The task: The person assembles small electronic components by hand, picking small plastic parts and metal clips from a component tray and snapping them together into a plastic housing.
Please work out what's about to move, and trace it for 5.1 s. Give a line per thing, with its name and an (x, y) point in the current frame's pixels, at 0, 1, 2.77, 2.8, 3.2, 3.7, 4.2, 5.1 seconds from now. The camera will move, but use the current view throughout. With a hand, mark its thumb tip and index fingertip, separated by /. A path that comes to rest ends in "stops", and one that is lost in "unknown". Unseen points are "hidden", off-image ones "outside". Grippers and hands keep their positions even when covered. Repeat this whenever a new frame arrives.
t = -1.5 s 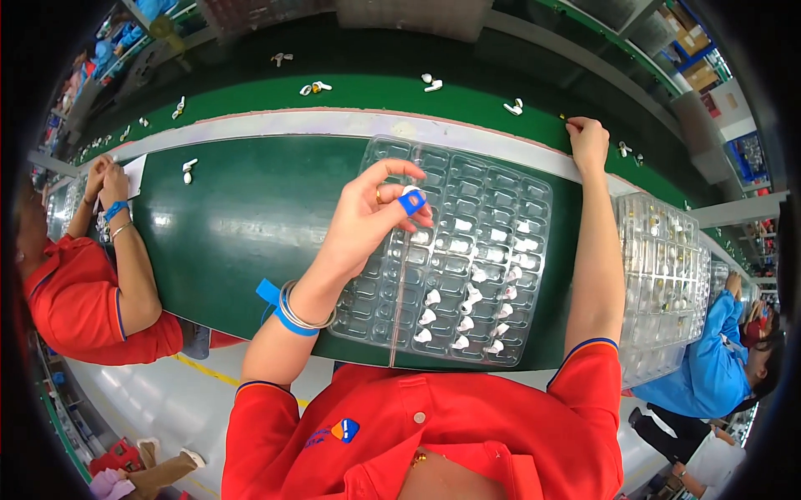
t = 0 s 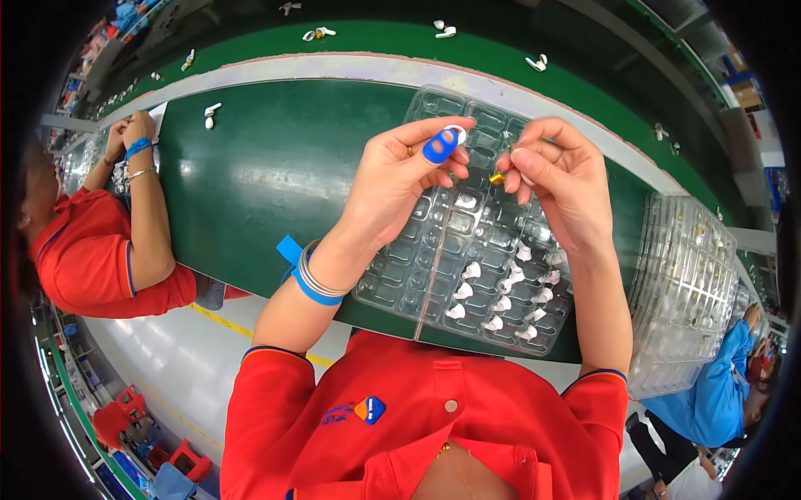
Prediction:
white earbud housing: (454, 135) (490, 180) (492, 156) (490, 155) (491, 160) (493, 166) (495, 179) (483, 182)
small circuit board with battery and speaker: (503, 169) (494, 190) (502, 167) (501, 167) (495, 165) (496, 169) (500, 185) (486, 190)
left hand: (451, 137)/(468, 125) (456, 188)/(481, 171) (481, 176)/(489, 163) (479, 175)/(486, 162) (477, 179)/(485, 157) (478, 182)/(486, 158) (493, 200)/(502, 168) (492, 203)/(498, 167)
right hand: (520, 156)/(512, 146) (479, 195)/(484, 159) (517, 160)/(508, 150) (514, 162)/(505, 151) (503, 168)/(502, 145) (505, 169)/(500, 149) (510, 167)/(497, 153) (501, 170)/(498, 154)

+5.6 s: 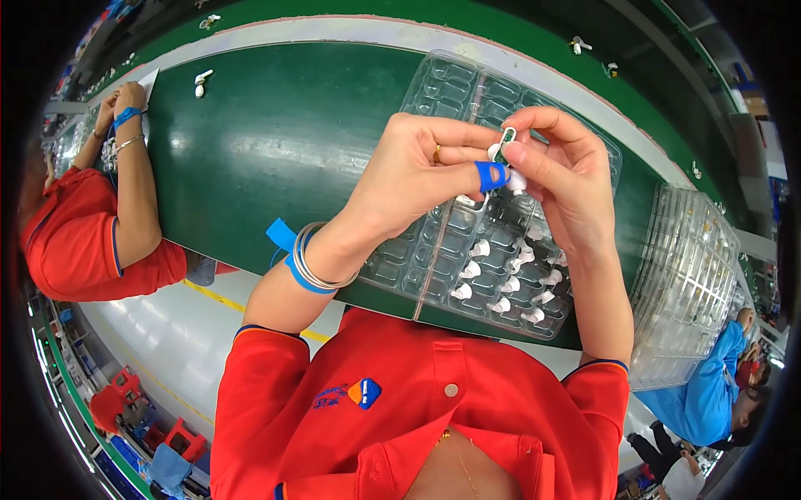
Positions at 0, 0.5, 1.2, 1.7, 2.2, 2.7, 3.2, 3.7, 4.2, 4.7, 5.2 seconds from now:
white earbud housing: (502, 147) (428, 13) (402, 1) outside stops
small circuit board with battery and speaker: (503, 155) (425, 19) (396, 8) outside stops
white earbud housing: (481, 249) (481, 249) (500, 181) (516, 111) (516, 132) (521, 161) (511, 161) (514, 157) (508, 145) (516, 137) (513, 137)
small circuit board with battery and speaker: (611, 69) (602, 66) (597, 69) (567, 116) (523, 156) (525, 144) (540, 178) (532, 163) (526, 150) (526, 145) (521, 142)
left hand: (500, 174)/(510, 144) (424, 27)/(434, 5) (466, 245)/(480, 234) (515, 126)/(516, 117) (494, 130)/(522, 127) (507, 159)/(527, 154) (492, 161)/(513, 162) (504, 145)/(527, 163) (510, 148)/(518, 142) (511, 155)/(515, 145) (502, 154)/(510, 139)
right hand: (511, 150)/(508, 126) (613, 75)/(607, 59) (609, 60)/(599, 54) (572, 138)/(570, 122) (529, 169)/(531, 151) (522, 176)/(524, 123) (524, 161)/(514, 146) (545, 136)/(527, 139) (545, 134)/(525, 124) (537, 143)/(533, 122) (530, 149)/(528, 124)

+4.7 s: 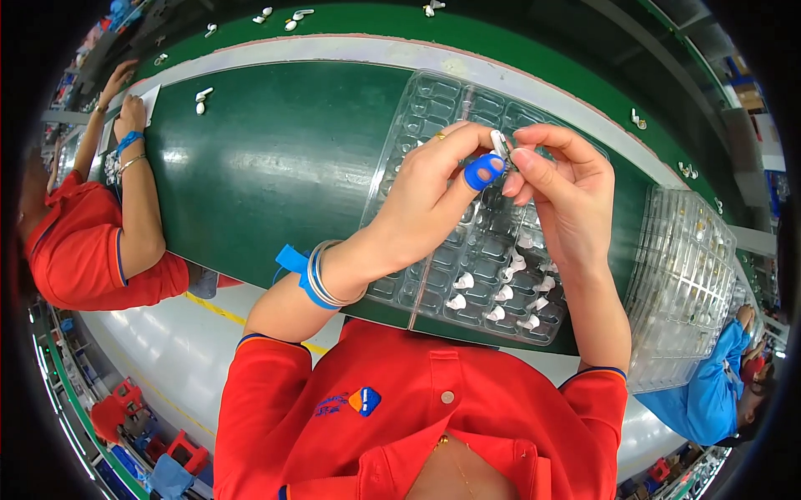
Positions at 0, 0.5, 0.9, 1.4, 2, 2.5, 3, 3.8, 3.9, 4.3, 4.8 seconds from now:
white earbud housing: (499, 147) (497, 150) (505, 157) (504, 173) (498, 172) (502, 170) (508, 155) (515, 164) (513, 164) (506, 164) (461, 62)
small circuit board with battery and speaker: (507, 155) (503, 154) (510, 164) (511, 178) (500, 177) (504, 176) (511, 161) (517, 169) (515, 170) (507, 170) (463, 70)
left hand: (497, 165)/(501, 155) (488, 165)/(496, 150) (482, 164)/(494, 150) (510, 197)/(510, 169) (499, 193)/(512, 167) (508, 192)/(519, 159) (501, 181)/(513, 168) (495, 182)/(523, 176) (497, 183)/(522, 175) (496, 178)/(519, 179) (442, 79)/(458, 79)
right hand: (521, 153)/(517, 132) (515, 159)/(513, 135) (517, 158)/(510, 140) (511, 162)/(503, 140) (512, 167)/(502, 139) (519, 159)/(513, 144) (529, 149)/(522, 136) (532, 151)/(525, 137) (531, 152)/(524, 134) (526, 158)/(523, 139) (572, 119)/(572, 105)

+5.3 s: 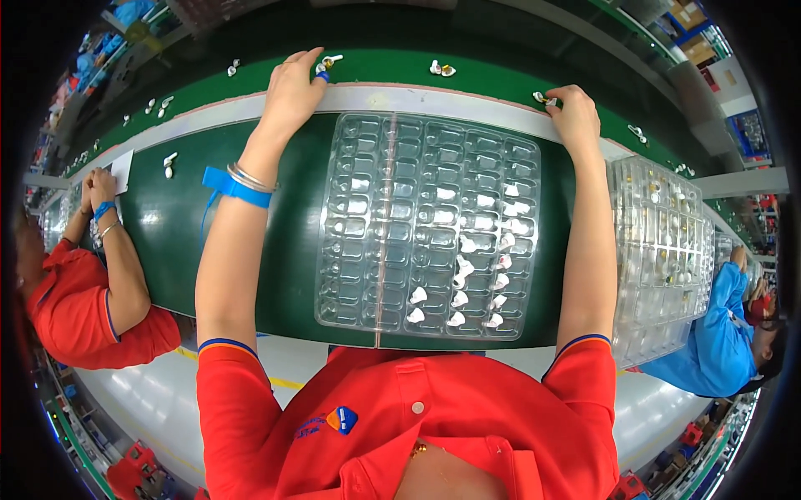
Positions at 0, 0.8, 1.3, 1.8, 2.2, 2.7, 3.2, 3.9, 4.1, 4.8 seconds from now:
white earbud housing: (329, 61) (309, 66) stops
small circuit board with battery and speaker: (322, 67) (301, 74) stops
white earbud housing: (418, 296) (418, 296) (418, 296) (419, 300) (425, 264) (388, 172) (383, 150) (380, 145) (382, 145) (396, 160)
small circuit board with battery and speaker: hidden hidden hidden (681, 239) (675, 233) (573, 96) (424, 171) (437, 185) (437, 187) (409, 169)
partly assembled white earbud: (546, 99) (515, 76) (499, 80) stops
left hand: (320, 73)/(324, 47) (383, 170)/(397, 157) (404, 301)/(427, 288) (407, 297)/(420, 286) (415, 281)/(418, 268) (390, 176)/(408, 171) (371, 150)/(392, 144) (371, 146)/(390, 141) (373, 147)/(392, 142) (379, 166)/(409, 149)
right hand: (555, 105)/(554, 99) (516, 77)/(519, 69) (623, 120)/(622, 107) (687, 242)/(689, 235) (671, 234)/(673, 227) (587, 96)/(575, 79) (445, 127)/(439, 129) (459, 172)/(444, 163) (458, 178)/(445, 168) (428, 176)/(425, 162)

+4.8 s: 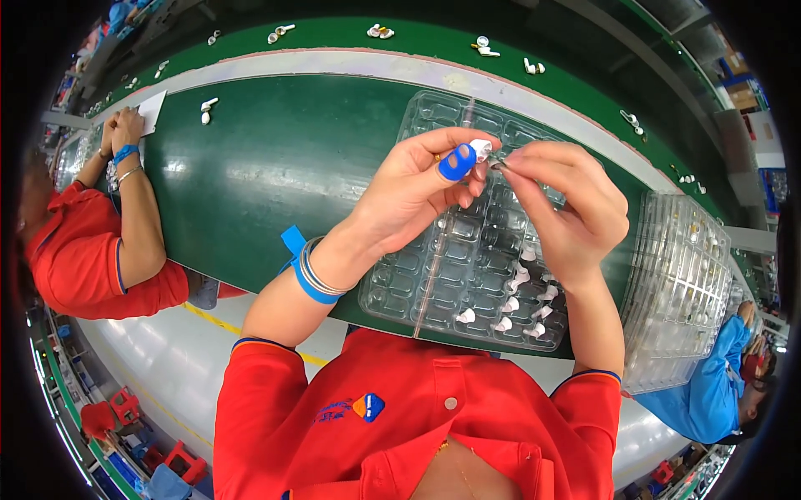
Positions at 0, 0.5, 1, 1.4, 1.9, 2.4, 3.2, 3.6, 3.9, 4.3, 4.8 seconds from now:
white earbud housing: (479, 150) (494, 198) (487, 183) (498, 166) (489, 162) (491, 160) (491, 174) (490, 177) (487, 179) (490, 176) (499, 174)
small circuit board with battery and speaker: (496, 164) (496, 179) (494, 193) (501, 179) (497, 172) (495, 165) (495, 173) (493, 181) (488, 181) (493, 181) (498, 178)
left hand: (469, 154)/(494, 142) (477, 200)/(507, 194) (473, 184)/(489, 188) (481, 177)/(492, 166) (474, 163)/(488, 163) (476, 173)/(487, 161) (485, 199)/(492, 170) (493, 204)/(501, 178) (489, 206)/(498, 183) (494, 206)/(506, 180) (488, 185)/(508, 170)
right hand: (514, 175)/(520, 162) (486, 208)/(489, 159) (498, 195)/(489, 175) (505, 171)/(497, 161) (510, 165)/(502, 145) (502, 174)/(500, 152) (499, 175)/(491, 150) (497, 180)/(492, 155) (495, 183)/(492, 159) (501, 177)/(498, 158) (511, 171)/(507, 150)

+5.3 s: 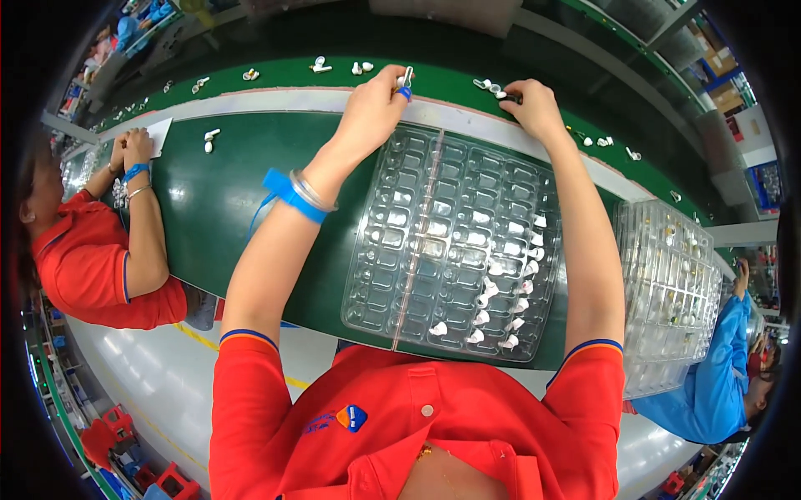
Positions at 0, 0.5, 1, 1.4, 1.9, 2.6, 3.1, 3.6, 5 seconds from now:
white earbud housing: (405, 79) (397, 78) (388, 78) (380, 77) stops
small circuit board with battery and speaker: (405, 84) (393, 82) (380, 81) (368, 81) stops
white earbud housing: (438, 329) (438, 329) (451, 313) (463, 298) (456, 159) (459, 202) (462, 188) (469, 180) (465, 197)
small circuit board with battery and speaker: (513, 97) (524, 126) (507, 140) (493, 172) (471, 188) (470, 196) (473, 198) (475, 184) (465, 201)
left hand: (404, 94)/(412, 80) (428, 103)/(437, 81) (433, 326)/(437, 315) (450, 309)/(454, 291) (448, 161)/(468, 150) (455, 200)/(474, 200) (458, 195)/(477, 194) (464, 196)/(474, 184) (468, 225)/(471, 187)
right hand: (508, 102)/(512, 91) (530, 113)/(527, 112) (524, 143)/(515, 132) (505, 170)/(498, 153) (490, 195)/(491, 177) (464, 217)/(457, 182) (478, 195)/(473, 182) (491, 176)/(481, 169) (479, 191)/(473, 174)

